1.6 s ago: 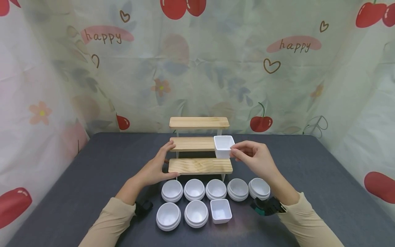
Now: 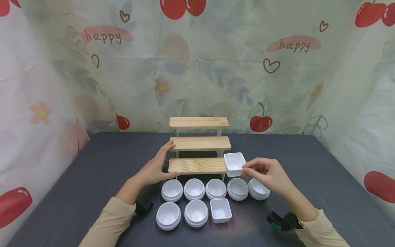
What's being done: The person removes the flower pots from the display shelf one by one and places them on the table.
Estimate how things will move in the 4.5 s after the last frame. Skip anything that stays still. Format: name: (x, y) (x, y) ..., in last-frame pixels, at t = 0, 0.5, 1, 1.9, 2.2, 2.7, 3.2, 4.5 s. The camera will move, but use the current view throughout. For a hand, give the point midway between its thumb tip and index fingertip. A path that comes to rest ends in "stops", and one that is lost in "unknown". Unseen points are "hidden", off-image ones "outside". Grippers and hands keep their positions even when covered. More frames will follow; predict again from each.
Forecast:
small white square flower pot: (235, 164) (239, 170) (241, 174) (242, 183) (242, 186) (242, 193) (242, 198) (241, 207)
right hand: (242, 169) (247, 174) (250, 179) (252, 187) (252, 190) (253, 195) (254, 200) (252, 208)

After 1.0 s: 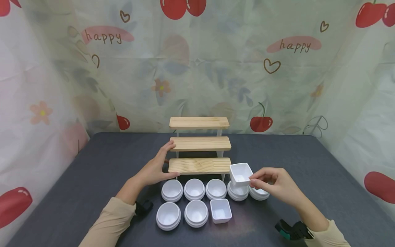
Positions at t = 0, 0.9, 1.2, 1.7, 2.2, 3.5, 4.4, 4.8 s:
small white square flower pot: (241, 174) (242, 184) (242, 187) (242, 193) (242, 198) (242, 208) stops
right hand: (250, 179) (252, 187) (253, 190) (253, 196) (254, 200) (253, 208) (253, 213) (253, 215)

